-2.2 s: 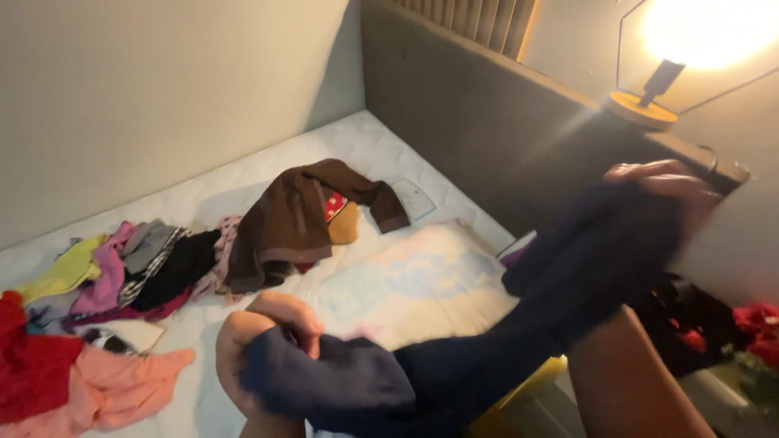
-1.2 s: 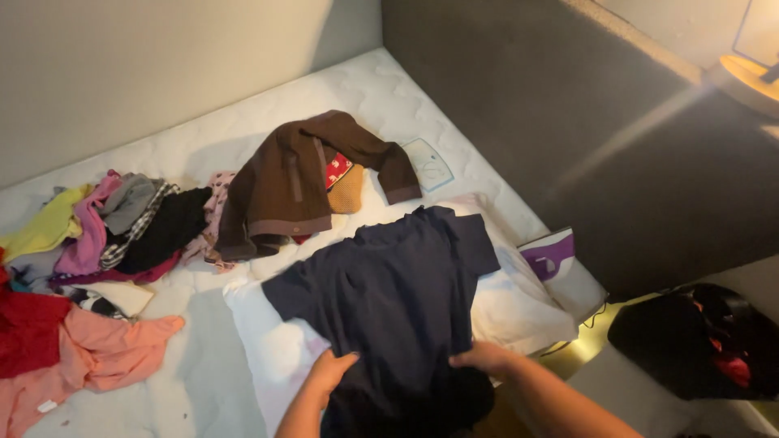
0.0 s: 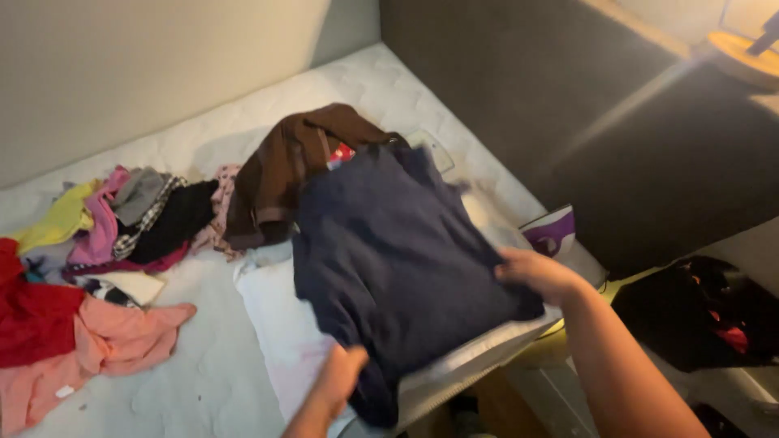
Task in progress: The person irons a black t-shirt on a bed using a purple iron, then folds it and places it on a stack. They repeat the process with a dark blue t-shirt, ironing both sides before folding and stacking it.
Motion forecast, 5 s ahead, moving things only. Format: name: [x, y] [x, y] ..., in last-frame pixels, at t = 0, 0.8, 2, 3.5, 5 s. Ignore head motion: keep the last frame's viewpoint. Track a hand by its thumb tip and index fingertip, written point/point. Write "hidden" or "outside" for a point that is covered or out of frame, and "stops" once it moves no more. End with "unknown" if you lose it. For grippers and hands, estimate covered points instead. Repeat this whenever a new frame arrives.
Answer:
dark navy t-shirt: [396, 270] [395, 305] [401, 273] stops
purple and white iron: [554, 236] [554, 236] [552, 227] [365, 286] [423, 272]
left hand: [365, 351]/[369, 328] [320, 301]/[313, 300] [521, 298]/[520, 273] [304, 283]/[300, 285] [373, 306]/[372, 275]
right hand: [497, 276]/[480, 257] [453, 250]/[449, 244] [534, 254]/[543, 249] [393, 310]/[387, 269] [433, 281]/[433, 246]

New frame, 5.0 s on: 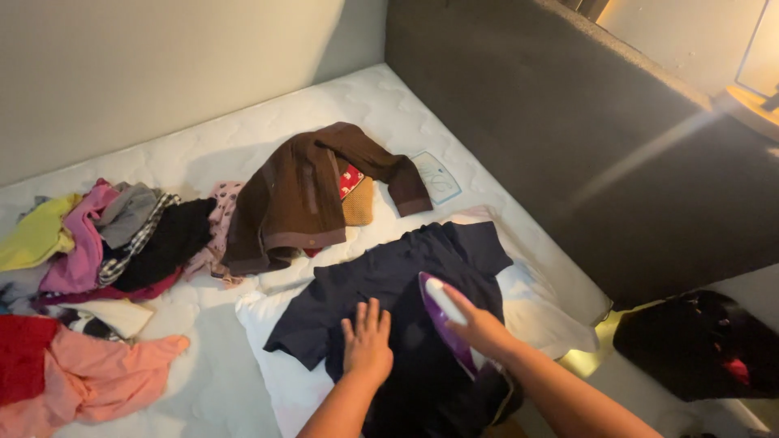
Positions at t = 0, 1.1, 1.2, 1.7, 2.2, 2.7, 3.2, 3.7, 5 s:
purple and white iron: [450, 321] [460, 314] [464, 333] [432, 353] [415, 334] [404, 320] [411, 336] [436, 332] [440, 285]
left hand: [381, 345]/[379, 312] [426, 358]/[402, 320] [422, 356]/[400, 321] [374, 360]/[361, 341] [380, 378]/[365, 345] [384, 378]/[386, 344] [377, 381]/[381, 344] [403, 355]/[401, 330] [450, 352]/[415, 316]
right hand: [450, 322]/[448, 284] [452, 305]/[443, 278] [458, 325]/[443, 295] [428, 348]/[419, 325] [419, 343]/[416, 303] [413, 333]/[403, 294] [411, 343]/[402, 308] [432, 339]/[424, 303] [433, 283]/[426, 253]

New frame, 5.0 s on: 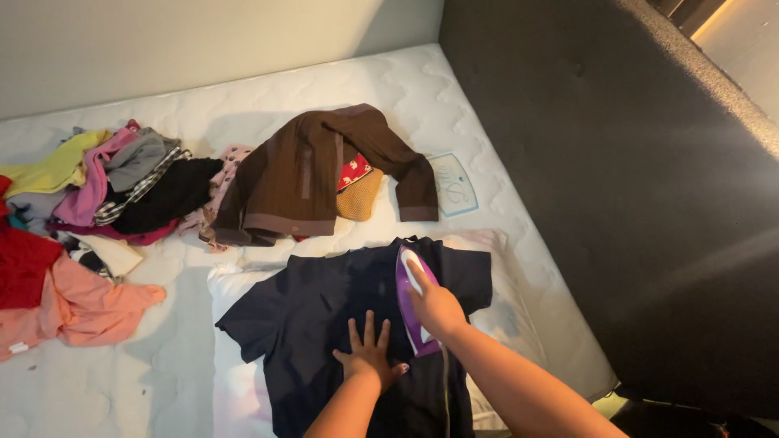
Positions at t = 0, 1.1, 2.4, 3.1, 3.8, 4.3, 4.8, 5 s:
dark navy t-shirt: [359, 322] [359, 322] [359, 322] [359, 322] [391, 348] [389, 346] [386, 340] [393, 332]
purple and white iron: [416, 298] [366, 362] [354, 326] [366, 345] [343, 393] [339, 402] [331, 397] [357, 354]
left hand: [409, 369]/[387, 321] [342, 371]/[325, 328] [345, 357]/[332, 322] [337, 364]/[330, 328] [326, 371]/[320, 369] [306, 363]/[299, 358] [297, 319]/[301, 315] [276, 319]/[279, 312]
right hand: [409, 294]/[412, 260] [368, 363]/[367, 321] [342, 321]/[361, 295] [358, 335]/[370, 310] [337, 382]/[348, 360] [338, 389]/[349, 364] [330, 393]/[336, 361] [351, 353]/[365, 329]

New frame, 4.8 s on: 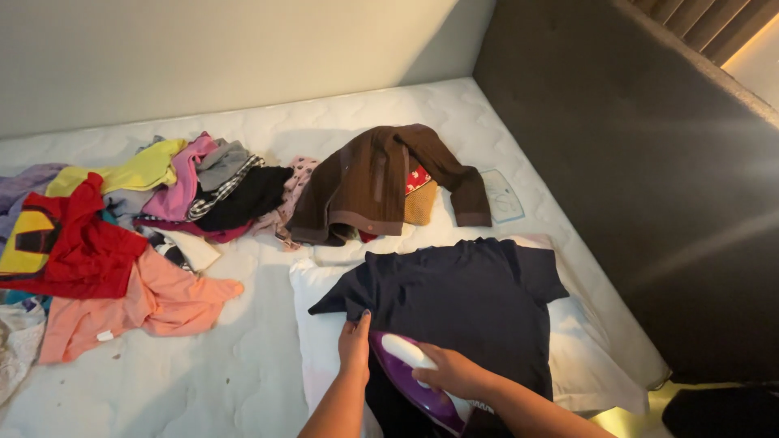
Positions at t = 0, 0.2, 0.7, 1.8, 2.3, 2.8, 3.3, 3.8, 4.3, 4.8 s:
dark navy t-shirt: [456, 328] [460, 324] [463, 318] [430, 310] [430, 310] [430, 310] [430, 310] [410, 301] [457, 339] [503, 352]
purple and white iron: [417, 377] [431, 336] [405, 321] [477, 319] [550, 309] [622, 285] [630, 295] [643, 299] stops
left hand: [364, 312]/[361, 311] [342, 313]/[339, 308] [349, 311]/[353, 309] [427, 344]/[420, 307] [499, 350]/[493, 316] [569, 345]/[575, 329] [574, 350]/[584, 332] [484, 309]/[477, 284] [421, 239]/[403, 202] [505, 307]/[522, 279]
right hand: [415, 373]/[412, 347] [427, 339]/[433, 320] [412, 330]/[409, 312] [467, 315]/[474, 301] [524, 317]/[531, 304] [586, 334]/[591, 314] [577, 334]/[586, 324] [549, 357]/[551, 338] [520, 348]/[510, 328] [553, 302]/[555, 276]

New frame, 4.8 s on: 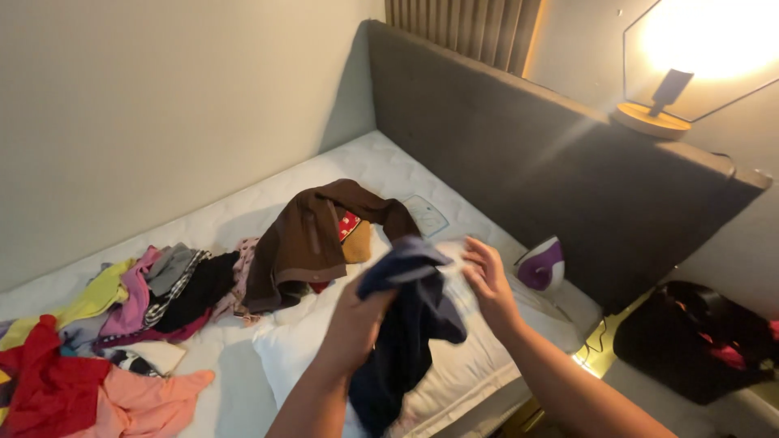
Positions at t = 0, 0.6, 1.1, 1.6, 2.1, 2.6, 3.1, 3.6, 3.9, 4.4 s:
dark navy t-shirt: [399, 322] [469, 321] [526, 394] [424, 344] [411, 327] stops
purple and white iron: [542, 266] [542, 266] [542, 266] [542, 266] [542, 266] [530, 260] [538, 247] [494, 292] [427, 339] [408, 339]
left hand: [398, 291]/[409, 268] [406, 333]/[394, 287] [390, 403]/[385, 386] [309, 345]/[296, 340] [429, 368]/[407, 338] [478, 317]/[457, 298] [534, 315]/[519, 286] [467, 325]/[454, 306] [413, 356]/[394, 344] [410, 384]/[395, 361]
right hand: [459, 280]/[457, 260] [534, 281]/[517, 260] [625, 327]/[604, 291] [489, 278]/[480, 254] [441, 342]/[436, 312] [524, 301]/[524, 282] [530, 288]/[521, 272] [479, 322]/[468, 280] [427, 353]/[414, 317] [413, 351]/[403, 323]

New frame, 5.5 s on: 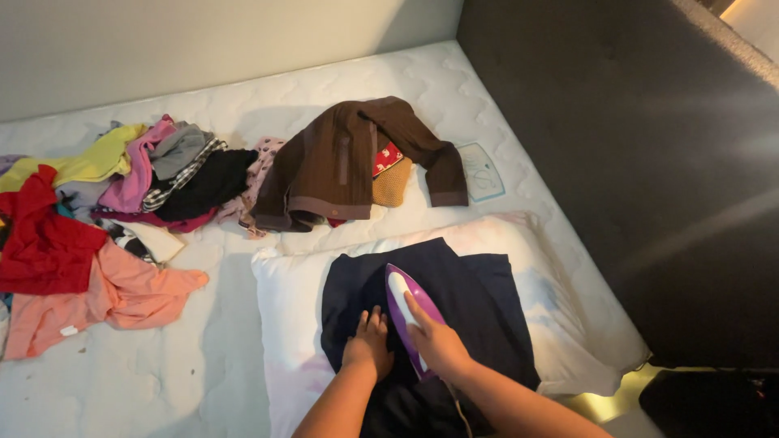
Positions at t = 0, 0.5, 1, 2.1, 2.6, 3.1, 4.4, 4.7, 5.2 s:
dark navy t-shirt: [426, 328] [426, 328] [426, 328] [426, 328] [426, 328] [426, 349] [448, 337] [445, 341] [433, 339]
purple and white iron: [413, 319] [426, 320] [444, 308] [458, 328] [406, 359] [378, 363] [381, 335] [382, 371] [429, 357]
left hand: [392, 352]/[383, 312] [399, 350]/[387, 310] [418, 358]/[404, 313] [424, 335]/[418, 312] [376, 350]/[368, 322] [346, 347]/[330, 321] [378, 365]/[378, 354] [352, 370]/[361, 368] [406, 366]/[399, 337]
right hand: [409, 327]/[407, 290] [424, 328]/[423, 290] [444, 318]/[447, 283] [463, 341]/[465, 301] [407, 367]/[412, 341] [384, 374]/[397, 335] [382, 336]/[392, 319] [384, 370]/[388, 356] [429, 359]/[438, 340]

